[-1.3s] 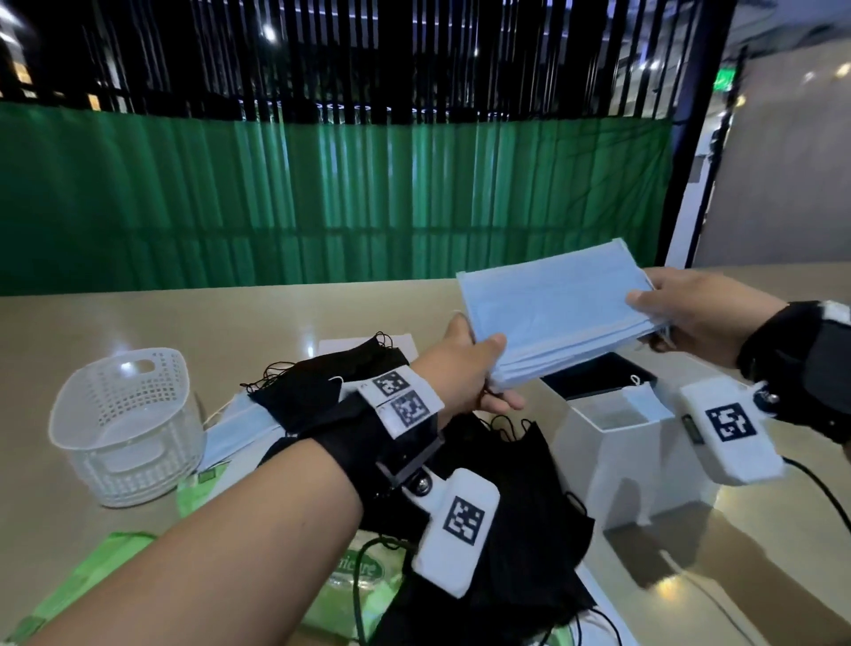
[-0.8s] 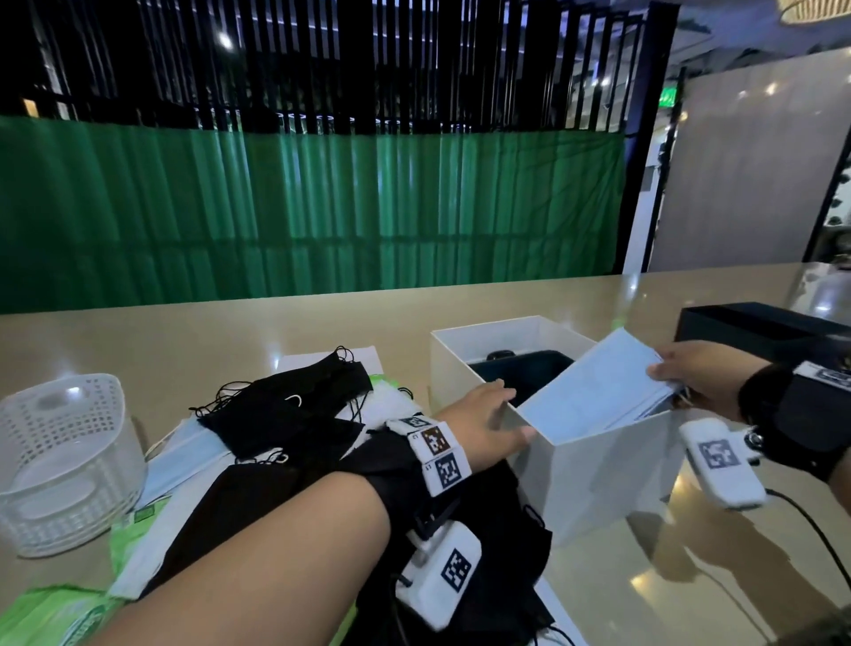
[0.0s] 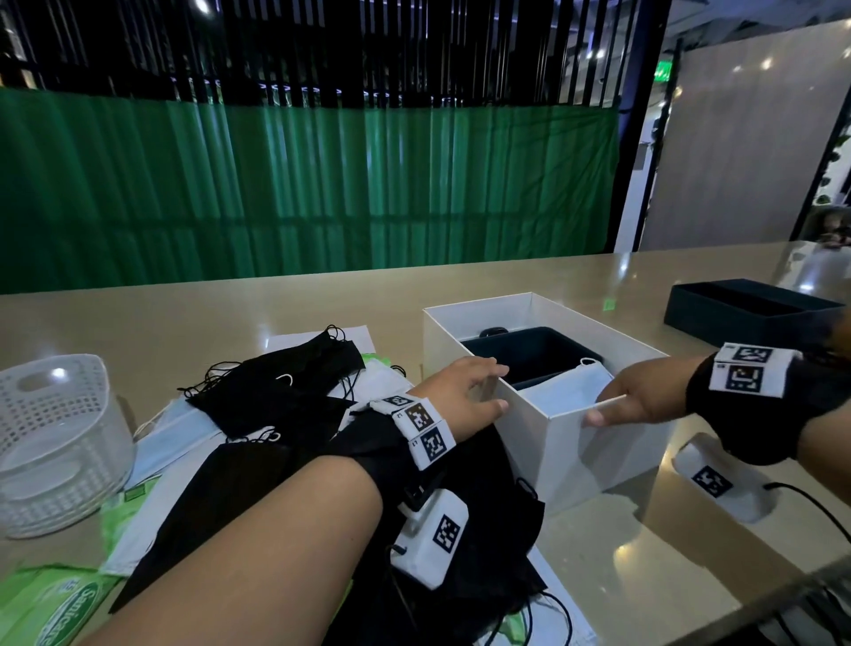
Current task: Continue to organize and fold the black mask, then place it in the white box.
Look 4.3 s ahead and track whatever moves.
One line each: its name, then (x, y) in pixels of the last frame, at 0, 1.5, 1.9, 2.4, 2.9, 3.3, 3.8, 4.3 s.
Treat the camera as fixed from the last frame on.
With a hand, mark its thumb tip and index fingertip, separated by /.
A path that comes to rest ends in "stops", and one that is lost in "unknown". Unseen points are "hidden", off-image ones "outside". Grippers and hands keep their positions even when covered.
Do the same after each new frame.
stack of black masks: (215, 499) (215, 520) (226, 515) (205, 491) (269, 475) (296, 476) (300, 472) (322, 440)
left hand: (502, 400)/(507, 363) (206, 505)/(183, 497) (232, 534)/(185, 495) (212, 441)/(191, 452) (239, 434)/(250, 406) (231, 440)/(276, 454) (239, 465)/(258, 462) (320, 458)/(318, 442)
right hand: (572, 414)/(597, 426) (434, 476)/(437, 453) (448, 500)/(430, 439) (420, 401)/(405, 402) (383, 340)/(382, 340) (356, 441)/(354, 453) (381, 437)/(381, 433) (392, 422)/(376, 400)

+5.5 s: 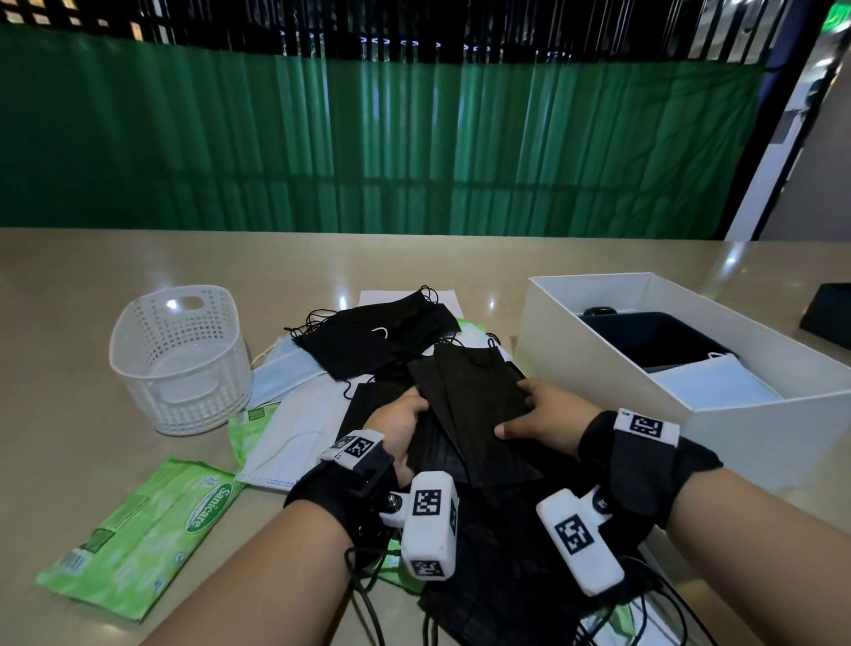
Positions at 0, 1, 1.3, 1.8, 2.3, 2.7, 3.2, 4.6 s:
stack of black masks: (472, 416) (482, 367) (472, 402) (471, 411) (465, 408) (456, 390) (450, 398) (349, 458)
left hand: (429, 407)/(449, 383) (428, 401)/(447, 371) (416, 377)/(462, 398) (434, 395)/(453, 383) (473, 390)/(467, 360) (464, 348)/(466, 298) (425, 322)/(439, 309) (265, 400)/(281, 389)
right hand: (490, 433)/(500, 396) (506, 369)/(490, 351) (494, 387)/(488, 378) (499, 383)/(486, 382) (486, 367)/(480, 363) (472, 348)/(467, 328) (464, 381)/(462, 388) (478, 416)/(487, 403)

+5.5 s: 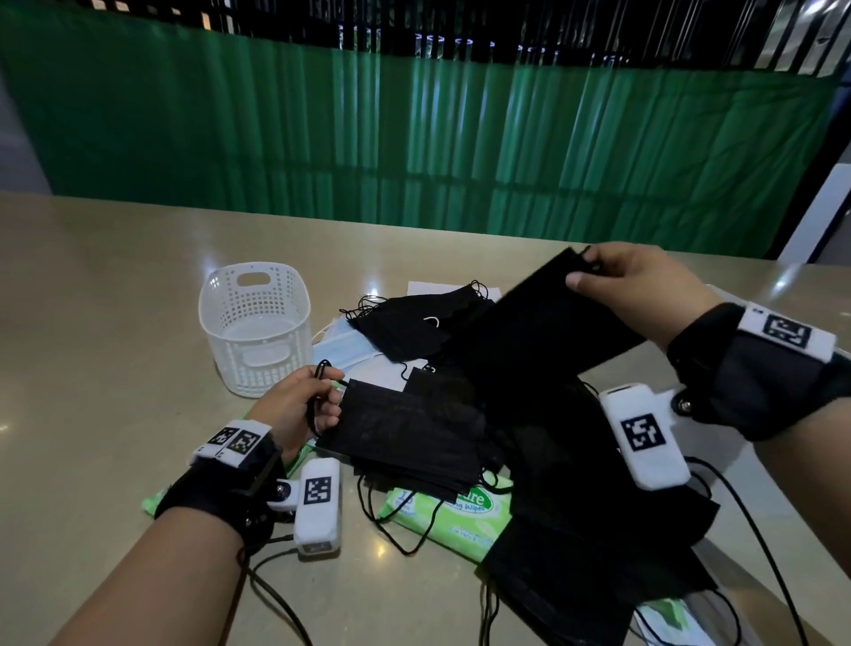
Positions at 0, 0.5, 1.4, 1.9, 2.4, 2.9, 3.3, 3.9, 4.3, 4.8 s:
stack of black masks: (403, 436) (421, 393) (422, 396) (469, 340) (444, 363) (454, 372) (438, 376) (452, 362) (458, 349) (460, 347)
left hand: (326, 384)/(341, 378) (323, 364)/(344, 377) (361, 293)/(379, 303) (429, 221)/(457, 185) (324, 299)/(333, 297) (345, 314)/(376, 326) (355, 326)/(379, 314) (421, 311)/(451, 276) (435, 299)/(469, 260) (436, 272)/(466, 224)
right hand: (563, 273)/(572, 284) (483, 335)/(488, 328) (485, 376)/(505, 353) (488, 400)/(492, 388) (517, 381)/(557, 396) (555, 334)/(573, 350) (519, 395)/(516, 373) (493, 398)/(490, 324) (508, 360)/(522, 286) (510, 354)/(494, 348)

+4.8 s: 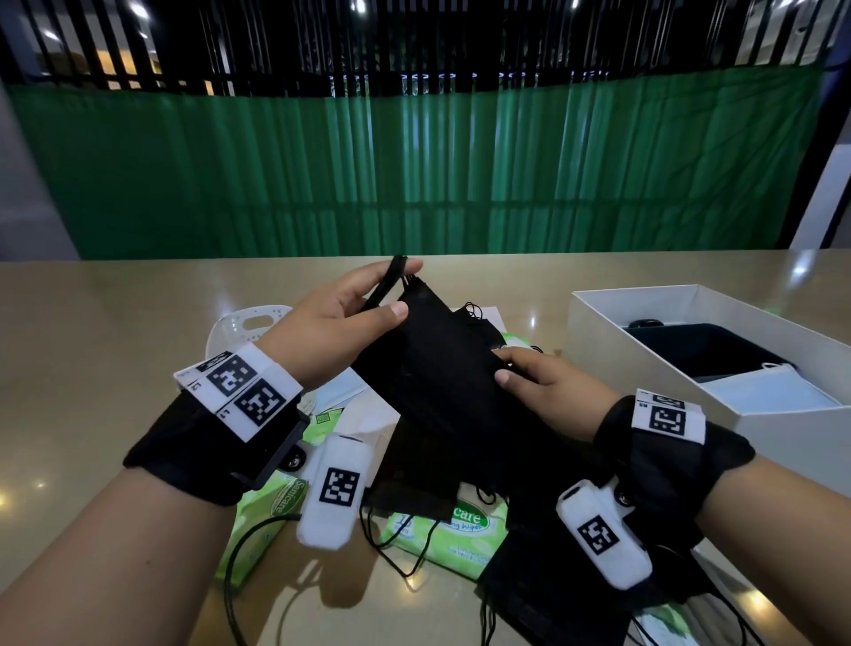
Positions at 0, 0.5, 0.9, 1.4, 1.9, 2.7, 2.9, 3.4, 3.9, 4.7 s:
stack of black masks: (439, 370) (436, 350) (434, 345) (659, 245) (699, 300) (679, 352) (679, 352) (679, 352) hidden hidden
stack of black masks: (416, 469) (416, 469) (416, 469) (416, 469) (416, 469) (416, 469) (416, 469) (416, 469) (416, 469) (414, 448)
left hand: (405, 305)/(429, 259) (375, 300)/(378, 256) (341, 302)/(345, 274) (548, 241)/(562, 272) (654, 261)/(645, 269) (649, 293)/(650, 304) (596, 291)/(600, 300) (447, 331)/(447, 340) (409, 429)/(388, 426) (390, 436)/(407, 432)
right hand: (492, 372)/(476, 368) (513, 390)/(521, 388) (554, 332)/(543, 323) (786, 163)/(790, 152) (782, 259)/(769, 235) (749, 292)/(751, 301) (737, 285)/(738, 292) (723, 185)/(715, 186) (560, 409)/(588, 423) (572, 461)/(587, 454)

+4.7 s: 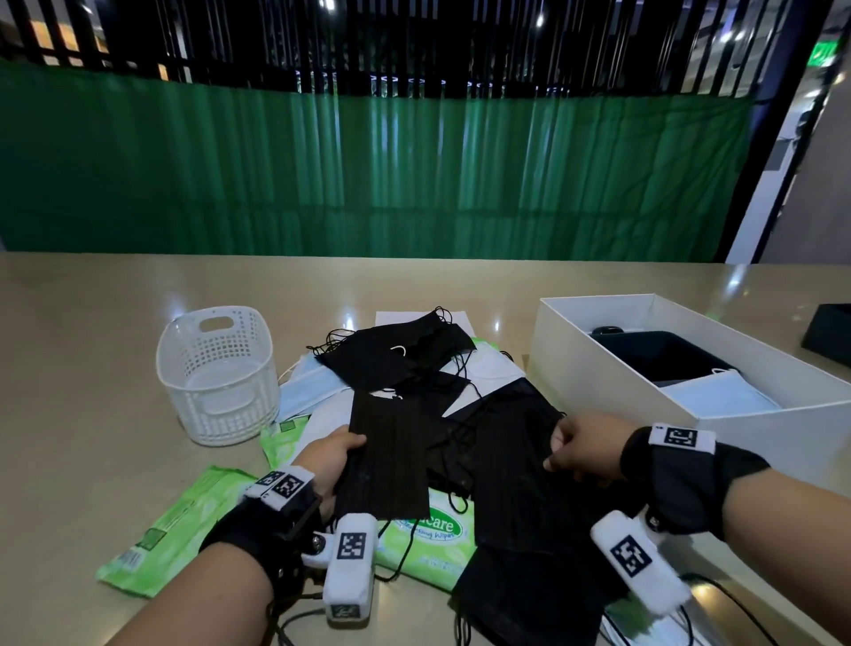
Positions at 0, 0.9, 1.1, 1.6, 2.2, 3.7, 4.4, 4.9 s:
stack of black masks: (386, 456) (371, 452) (369, 450) (371, 454) (370, 458) (377, 470) stops
left hand: (360, 443)/(378, 438) (357, 447)/(370, 421) (353, 444)/(368, 418) (328, 412)/(370, 416) (356, 439)/(369, 425) (365, 439)/(376, 427) stops
right hand: (543, 464)/(558, 457) (465, 363)/(463, 354) (519, 400)/(507, 385) (436, 367)/(420, 333) (456, 405)/(451, 397) (502, 428)/(500, 426) (481, 438)/(497, 438) (522, 388)/(539, 400)

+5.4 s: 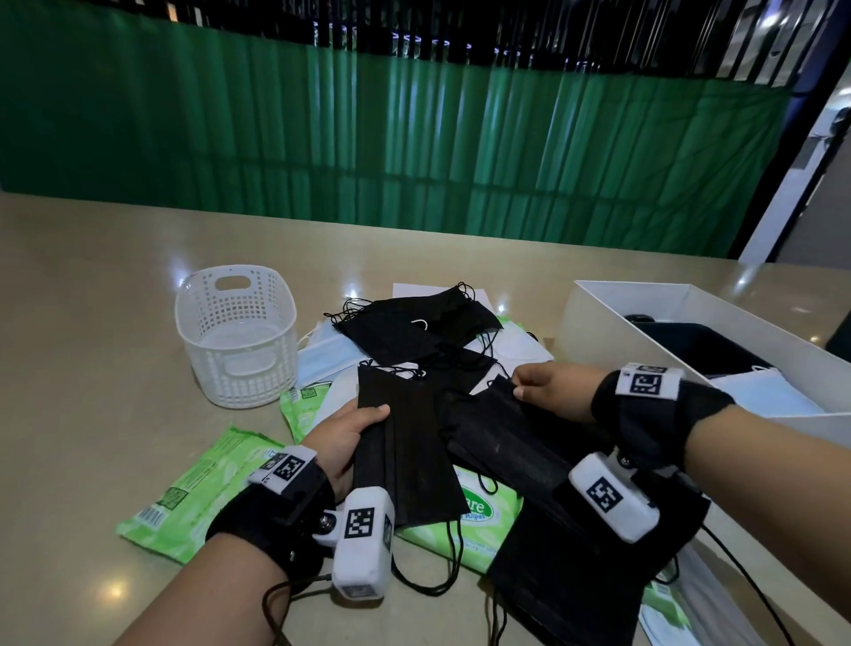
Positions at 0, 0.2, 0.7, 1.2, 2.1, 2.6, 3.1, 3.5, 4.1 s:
stack of black masks: (407, 446) (407, 445) (406, 447) (400, 448) (419, 434) (428, 398) (449, 393) (475, 394) (464, 438)
left hand: (390, 412)/(401, 402) (391, 411)/(403, 400) (395, 414)/(406, 402) (379, 403)/(396, 390) (387, 402)/(405, 393) (370, 359)/(421, 375) (440, 353)/(443, 338) (427, 327)/(430, 310) (368, 336)/(371, 344)
right hand: (511, 389)/(525, 399) (503, 432)/(524, 416) (522, 435)/(531, 407) (478, 362)/(460, 336) (433, 414)/(422, 404) (449, 389)/(434, 377) (465, 389)/(472, 369) (502, 411)/(504, 407) (525, 450)/(554, 461)

